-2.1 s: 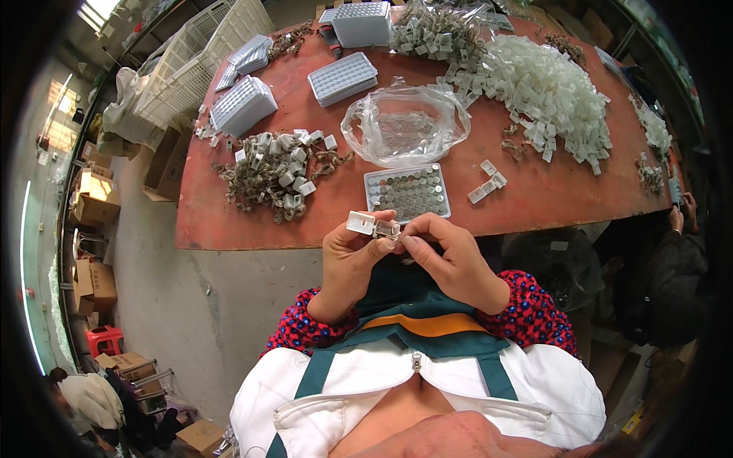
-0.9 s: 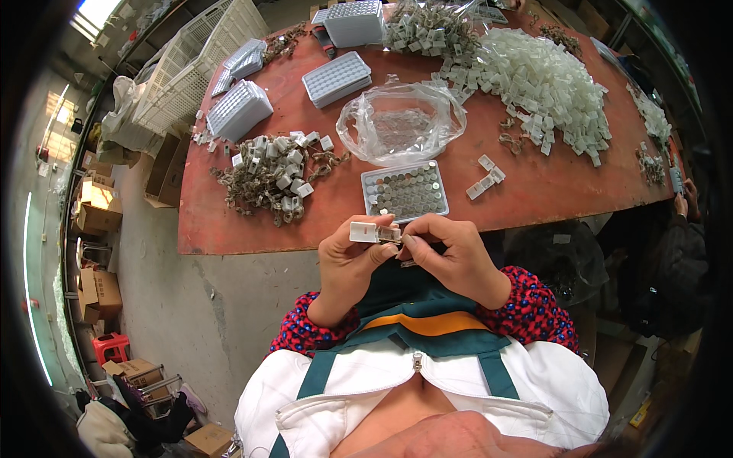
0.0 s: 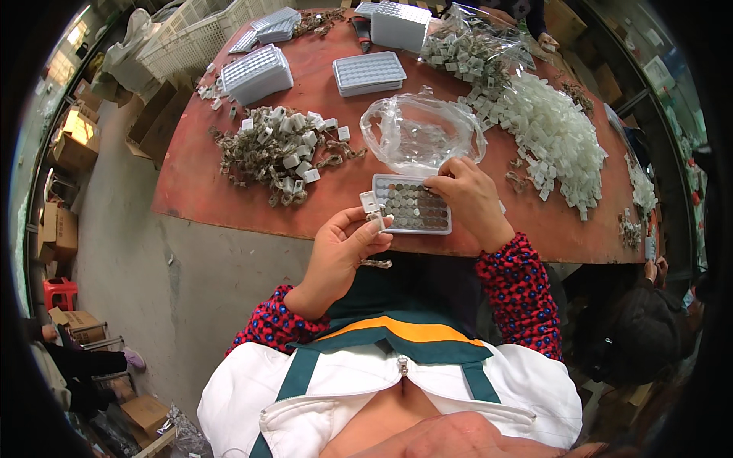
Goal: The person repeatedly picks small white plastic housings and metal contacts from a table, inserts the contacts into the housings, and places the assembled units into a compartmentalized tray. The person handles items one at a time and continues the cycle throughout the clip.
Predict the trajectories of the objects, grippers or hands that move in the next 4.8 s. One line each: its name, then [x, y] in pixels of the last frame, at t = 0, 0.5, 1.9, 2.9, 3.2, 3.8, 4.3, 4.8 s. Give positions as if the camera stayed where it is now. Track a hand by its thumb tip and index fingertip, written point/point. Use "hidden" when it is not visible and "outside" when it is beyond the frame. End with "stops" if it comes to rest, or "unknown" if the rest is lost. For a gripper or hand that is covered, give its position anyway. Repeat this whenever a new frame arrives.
small white hinged plastic housing with wire: [373, 211] [396, 210] [380, 213] [376, 209] [381, 211] [384, 214] [383, 229] [379, 234]
left hand: [370, 222]/[377, 211] [394, 231]/[396, 207] [376, 231]/[377, 207] [375, 226]/[374, 204] [377, 230]/[378, 206] [381, 228]/[381, 209] [386, 242]/[386, 210] [384, 243]/[381, 218]
right hand: [437, 190]/[433, 183] [407, 231]/[410, 220] [386, 232]/[388, 223] [393, 224]/[396, 214] [391, 229]/[391, 218] [394, 200]/[388, 186] [395, 240]/[391, 229] [391, 254]/[389, 239]

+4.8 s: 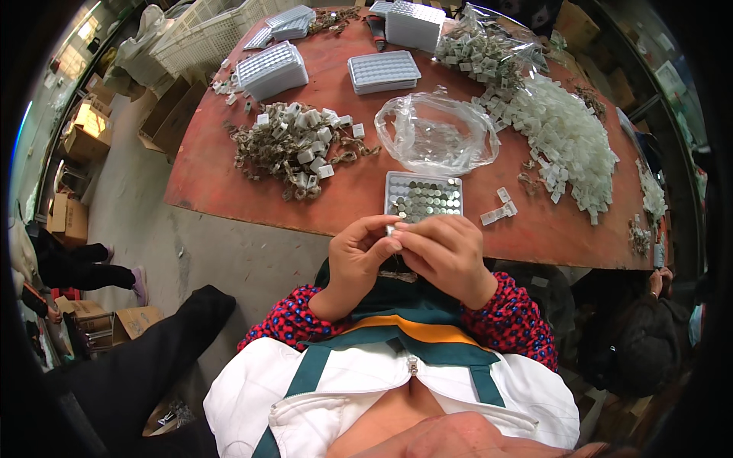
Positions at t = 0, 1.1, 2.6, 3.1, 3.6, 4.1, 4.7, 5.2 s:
small white hinged plastic housing with wire: [392, 230] [391, 217] [386, 205] hidden hidden hidden hidden hidden
small white hinged plastic housing: [506, 200] [506, 200] [506, 200] [499, 199] [474, 227] [421, 224] [419, 223] [439, 215]
coiled wire bundle with metal contact: [528, 183] [528, 183] [528, 183] [528, 183] [528, 183] [528, 183] [532, 177] [477, 245]
left hand: [396, 239]/[394, 215] [371, 208]/[391, 200] [369, 197]/[381, 183] [340, 136]/[339, 117] [469, 238]/[474, 220] [418, 230]/[426, 219] [418, 225]/[428, 216] [462, 229]/[464, 213]
right hand: [403, 251]/[401, 236] [446, 125]/[438, 128] [470, 200]/[472, 188] [507, 211]/[511, 203] [489, 233]/[483, 224] [542, 179]/[544, 172] [537, 178]/[533, 169] [480, 227]/[465, 213]

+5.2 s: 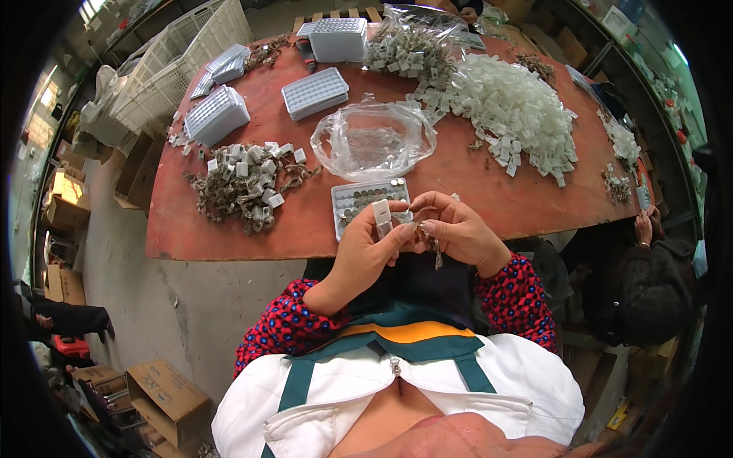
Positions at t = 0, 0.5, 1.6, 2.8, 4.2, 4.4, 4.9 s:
small white hinged plastic housing: [386, 218] [382, 233] [330, 261] [365, 252] [361, 251] [358, 246] [360, 244]
coiled wire bundle with metal contact: [432, 238] [427, 274] [392, 273] [405, 263] [386, 284] [382, 282] [378, 282]
left hand: [408, 226]/[410, 211] [401, 234]/[407, 230] [347, 257]/[359, 254] [381, 259]/[390, 243] [376, 271]/[372, 241] stops
right hand: [428, 220]/[411, 210] [420, 233]/[409, 236] [408, 271]/[405, 259] [409, 261]/[407, 248] [385, 262]/[378, 254] stops

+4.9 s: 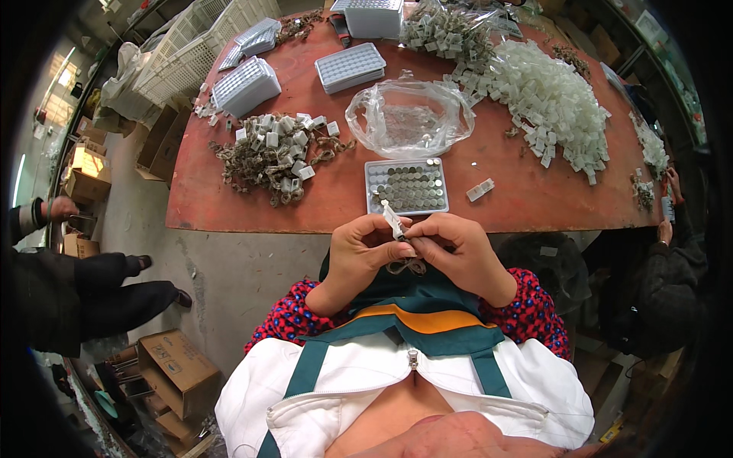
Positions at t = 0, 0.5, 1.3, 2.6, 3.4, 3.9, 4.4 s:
small white hinged plastic housing: [393, 222] [390, 219] [387, 226] [380, 219] [387, 196] [394, 201] [390, 202]
coiled wire bundle with metal contact: [407, 263] [403, 254] [415, 261] [405, 264] [388, 245] [392, 251] [385, 249]
left hand: [407, 246]/[405, 221] [400, 236]/[399, 205] [398, 244]/[394, 214] [388, 232]/[392, 210] [383, 210]/[386, 198] [391, 224]/[391, 201] [386, 219]/[387, 200]
right hand: [415, 247]/[407, 233] [412, 248]/[410, 234] [415, 238]/[412, 239] [402, 242]/[398, 240] [440, 166]/[430, 158] [404, 215]/[402, 206] [444, 164]/[441, 155]

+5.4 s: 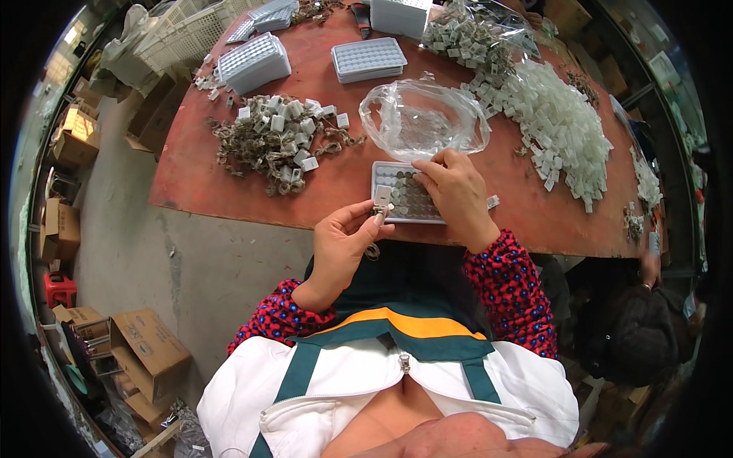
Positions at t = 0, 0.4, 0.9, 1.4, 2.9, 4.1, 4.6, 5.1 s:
small white hinged plastic housing: [383, 202] [390, 200] [395, 205] [396, 210] [381, 220] [392, 221] [398, 224] [402, 225]
coiled wire bundle with metal contact: [371, 251] [380, 251] [384, 253] [384, 255] [384, 249] [384, 251] [391, 252] [394, 253]
left hand: [379, 218]/[379, 200] [385, 218]/[386, 199] [388, 228]/[388, 203] [392, 223]/[396, 202] [366, 219]/[382, 205] [376, 217]/[393, 201] [388, 227]/[397, 203] [389, 221]/[403, 205]
right hand: [421, 178]/[421, 170] [408, 213]/[409, 203] [404, 225]/[404, 215] [405, 204]/[405, 192] [430, 129]/[430, 123] [413, 214]/[411, 208] [415, 223]/[417, 214] [417, 223]/[416, 213]

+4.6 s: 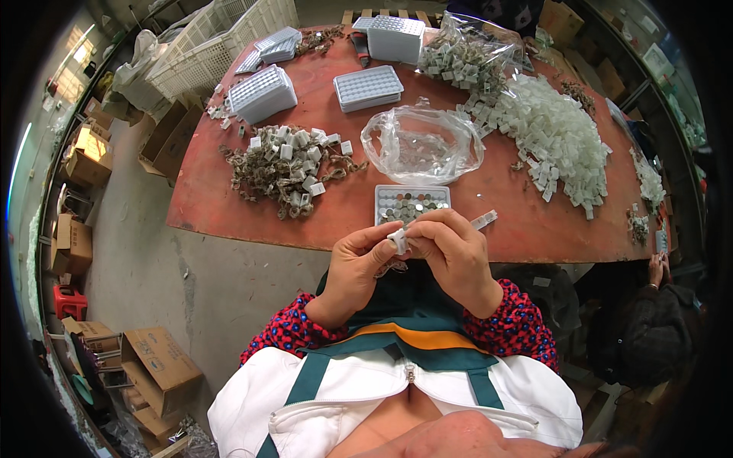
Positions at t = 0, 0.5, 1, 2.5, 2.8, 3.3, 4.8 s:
small white hinged plastic housing: [397, 240] [402, 242] [411, 249] [305, 115] stops
small white hinged plastic housing: [484, 220] [484, 220] [484, 220] [409, 235] [407, 249] [404, 245] [407, 240]
coiled wire bundle with metal contact: [518, 166] [518, 166] [518, 166] [475, 255] [447, 255] [456, 272] [423, 277]
left hand: [389, 245]/[397, 222] [390, 239]/[404, 224] [398, 246]/[409, 235] [434, 244]/[437, 236] [437, 251]/[439, 244] [422, 254]/[429, 235] [411, 254]/[416, 233]
right hand: [414, 239]/[415, 231] [416, 240]/[414, 230] [422, 255]/[419, 242] [475, 238]/[465, 226] [447, 265]/[447, 246] [454, 251]/[453, 242] [428, 264]/[423, 260]

